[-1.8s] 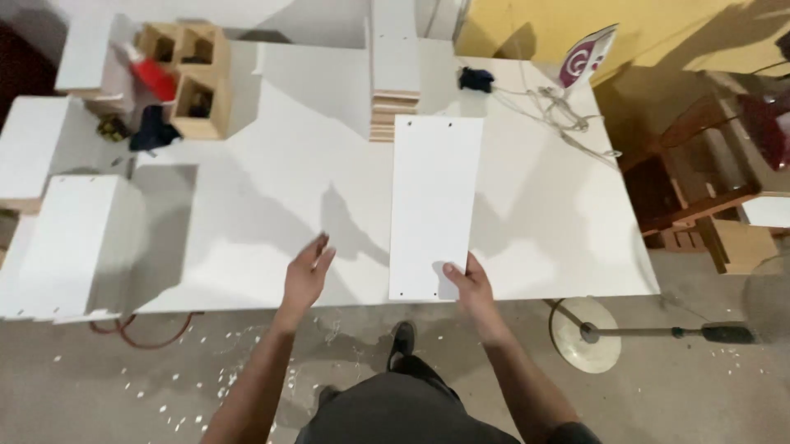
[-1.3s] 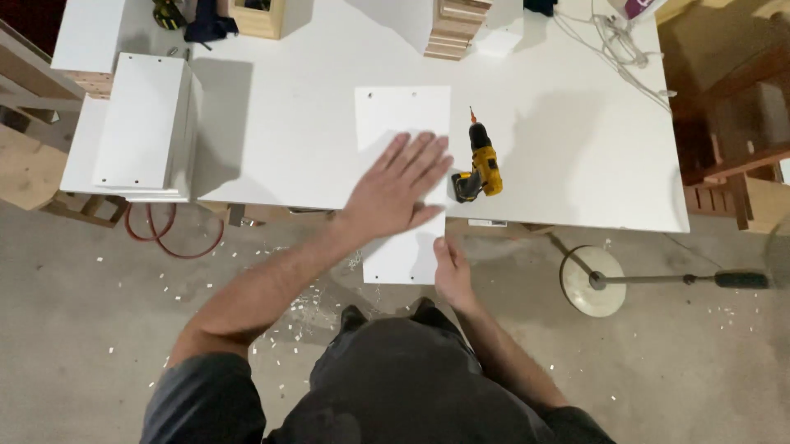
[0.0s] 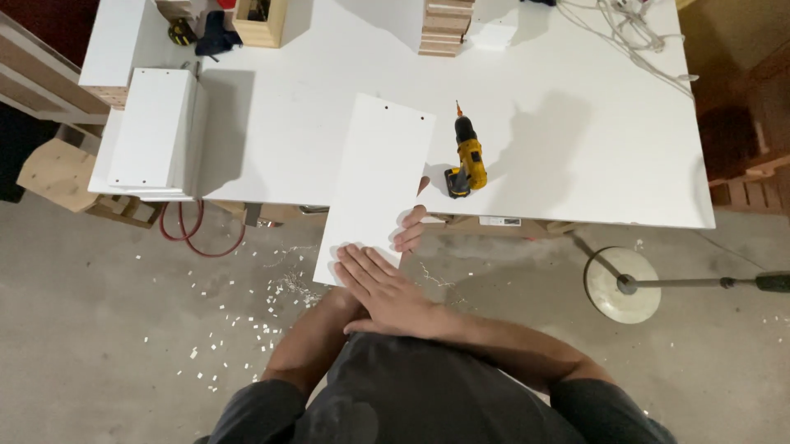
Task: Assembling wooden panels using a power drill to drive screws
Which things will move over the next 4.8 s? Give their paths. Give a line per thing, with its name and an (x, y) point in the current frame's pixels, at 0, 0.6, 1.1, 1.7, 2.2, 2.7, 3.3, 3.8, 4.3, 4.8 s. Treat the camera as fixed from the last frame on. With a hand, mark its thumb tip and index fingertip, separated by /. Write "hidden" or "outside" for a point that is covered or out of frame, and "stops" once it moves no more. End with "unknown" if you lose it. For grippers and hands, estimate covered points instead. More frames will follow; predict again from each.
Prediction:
white panel with drilled holes: (377, 191) (339, 192) (321, 192) (303, 187) (313, 174) (378, 152) (389, 180) (387, 173) stops
yellow and black power drill: (469, 157) (469, 157) (469, 157) (469, 157) (469, 157) (469, 157) (469, 157) (469, 157) (443, 176) (399, 206)
left hand: (406, 177)/(447, 172) (354, 169)/(372, 201) (333, 175)/(364, 183) (320, 186)/(357, 177) (313, 189)/(350, 175) (373, 155)/(341, 138) (379, 187)/(367, 173) (370, 184)/(363, 160) (380, 210)/(390, 165) (384, 207)/(393, 164)
right hand: (342, 335)/(332, 266) (344, 310)/(345, 304) (320, 279)/(321, 278) (231, 393)/(230, 383) (360, 237)/(368, 234) (373, 211)/(405, 197) (395, 206)/(401, 212) (460, 212)/(480, 207) (431, 191)/(445, 193) (397, 222)/(418, 221)

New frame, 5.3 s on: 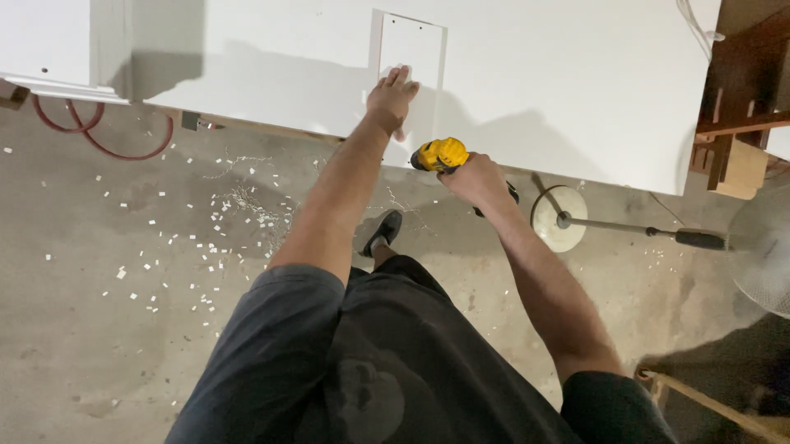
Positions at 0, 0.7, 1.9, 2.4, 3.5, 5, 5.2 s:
white panel with drilled holes: (406, 94) (406, 92) (406, 93) (408, 92) (411, 94) (418, 140) (452, 139)
yellow and black power drill: (443, 157) (435, 156) (413, 149) (409, 149) (519, 125) (552, 108) (552, 108)
left hand: (398, 139)/(416, 82) (396, 140)/(415, 81) (392, 134)/(416, 83) (392, 134)/(416, 82) (399, 140)/(419, 89) (422, 218)/(395, 164) (321, 246)/(312, 244)
right hand: (438, 177)/(460, 176) (430, 175)/(453, 172) (411, 168)/(428, 165) (406, 170)/(424, 166) (501, 140)/(507, 134) (434, 142)/(436, 133) (480, 146)/(483, 141)

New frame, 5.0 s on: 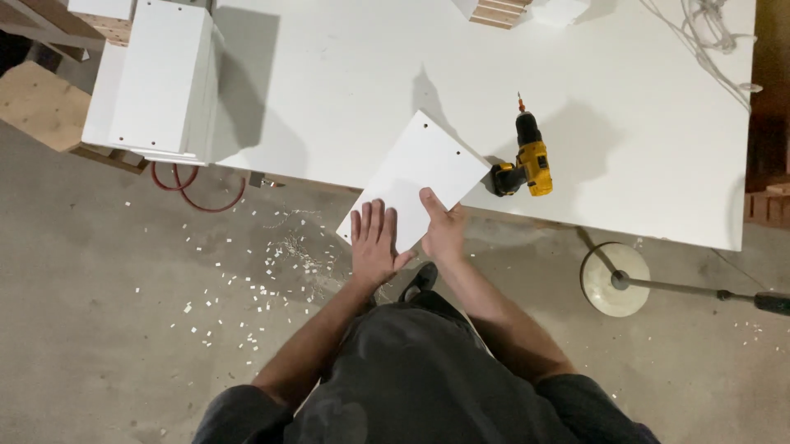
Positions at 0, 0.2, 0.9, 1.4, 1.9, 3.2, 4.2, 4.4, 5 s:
white panel with drilled holes: (411, 187) (438, 185) (414, 224) (433, 166) (427, 160) stops
yellow and black power drill: (531, 158) (531, 158) (531, 158) (531, 158) (531, 158) (464, 208) (445, 207) (446, 207) (427, 206)
left hand: (417, 256)/(391, 208) (343, 287)/(336, 285) (394, 218)/(394, 221) (413, 168)/(417, 146) (317, 258)/(311, 263) (422, 169)/(441, 154) (416, 195)/(437, 150) stops
right hand: (422, 188)/(428, 182) (460, 190)/(469, 188) (469, 253)/(446, 249) (427, 210)/(420, 207) (422, 217)/(416, 220) (460, 224)/(474, 232) (451, 226)/(458, 233) (455, 228)/(462, 234) (433, 225)/(441, 223)

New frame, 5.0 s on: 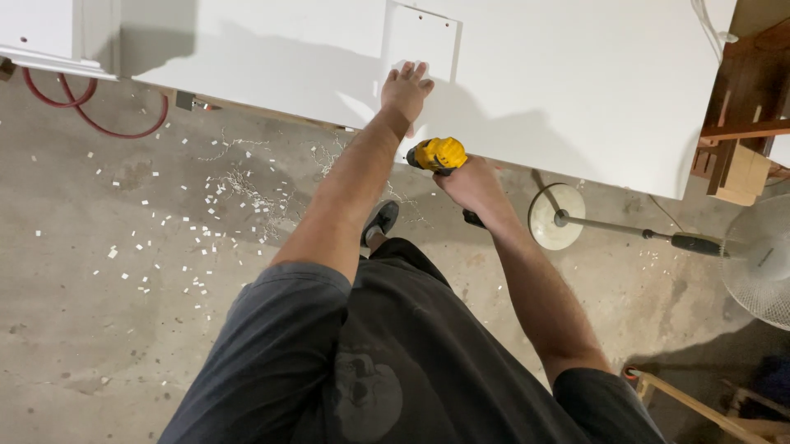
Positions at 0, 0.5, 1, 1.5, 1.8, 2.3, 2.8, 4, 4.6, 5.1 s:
white panel with drilled holes: (416, 88) (417, 87) (417, 87) (419, 89) (427, 89) (421, 99) (431, 150) (246, 132) (210, 12) outside
yellow and black power drill: (439, 155) (432, 154) (431, 156) (531, 128) (545, 101) stops
left hand: (404, 135)/(431, 80) (404, 134)/(431, 80) (406, 136)/(432, 80) (407, 132)/(433, 85) (402, 120)/(390, 111) (404, 152)/(395, 145) (348, 169)/(337, 152) (229, 138)/(224, 141) outside outside
right hand: (439, 176)/(446, 174) (435, 176)/(441, 175) (433, 175)/(438, 174) (504, 132)/(508, 141) (518, 100)/(529, 94) (519, 141)/(540, 133) (444, 150)/(448, 140) (400, 130)/(363, 129) (235, 50)/(246, 33) (203, 33)/(224, 24)

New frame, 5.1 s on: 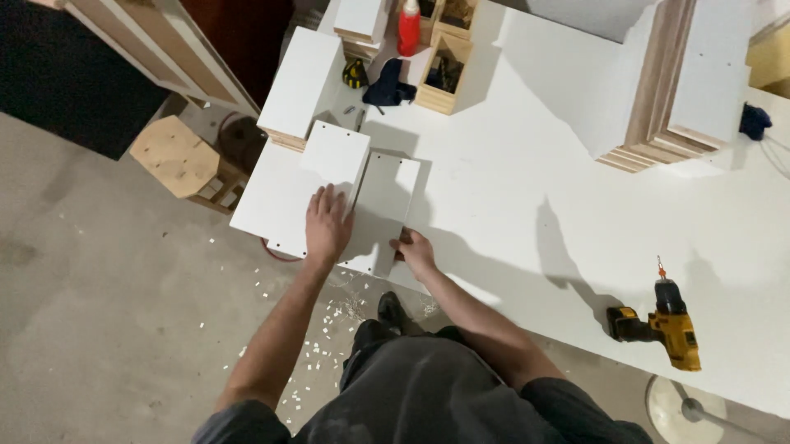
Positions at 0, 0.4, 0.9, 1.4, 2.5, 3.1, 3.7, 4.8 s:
white panel with drilled holes: (728, 138) (728, 138) (728, 138) (719, 129) (631, 358) (528, 371) (561, 339) (546, 295)
left hand: (352, 211)/(342, 195) (456, 260)/(456, 244) (526, 282)/(506, 243) (531, 282)/(504, 250) (593, 377)/(580, 343) (544, 358)/(550, 347) (555, 325)/(513, 303) (526, 322)/(542, 278)
right hand: (387, 240)/(398, 230) (511, 240)/(505, 243) (739, 182)/(724, 194) (703, 170)/(682, 182) (674, 440)/(639, 400) outside (559, 399)/(555, 374) (638, 324)/(649, 320)

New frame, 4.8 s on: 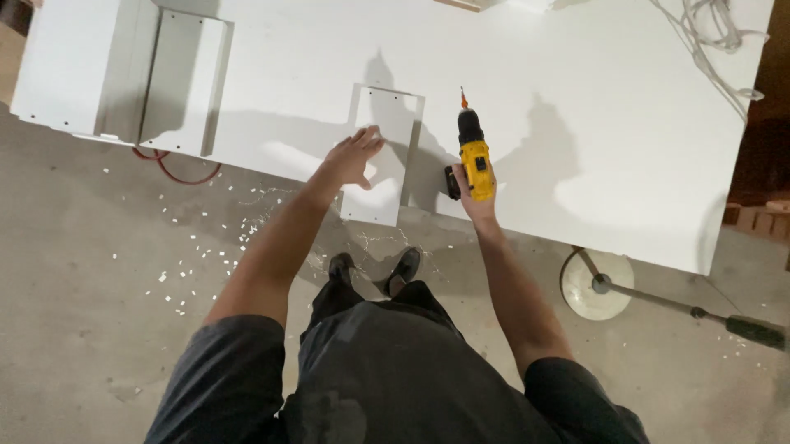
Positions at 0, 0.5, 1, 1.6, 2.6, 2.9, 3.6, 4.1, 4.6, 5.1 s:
yellow and black power drill: (474, 160) (373, 221) (349, 210) (340, 208) (376, 213) (373, 214) (369, 216) (434, 194) (483, 168) (480, 169)
white panel with drilled holes: (380, 155) (376, 153) (371, 150) (364, 148) (358, 149) (360, 150) (373, 150) (372, 151) (376, 153) (366, 191)
left hand: (370, 189)/(384, 140) (362, 185)/(387, 139) (361, 187)/(386, 137) (359, 181)/(382, 138) (353, 155)/(377, 139) (356, 159)/(379, 139) (361, 182)/(387, 139) (363, 191)/(384, 139) (352, 187)/(352, 198) (338, 235)/(346, 222)
right hand: (451, 165)/(463, 160) (363, 239)/(385, 239) (346, 224)/(362, 230) (340, 221)/(353, 229) (369, 232)/(392, 233) (366, 229)/(386, 233) (367, 234)/(386, 239) (420, 213)/(435, 213) (461, 169)/(470, 163) (385, 210)/(404, 191)

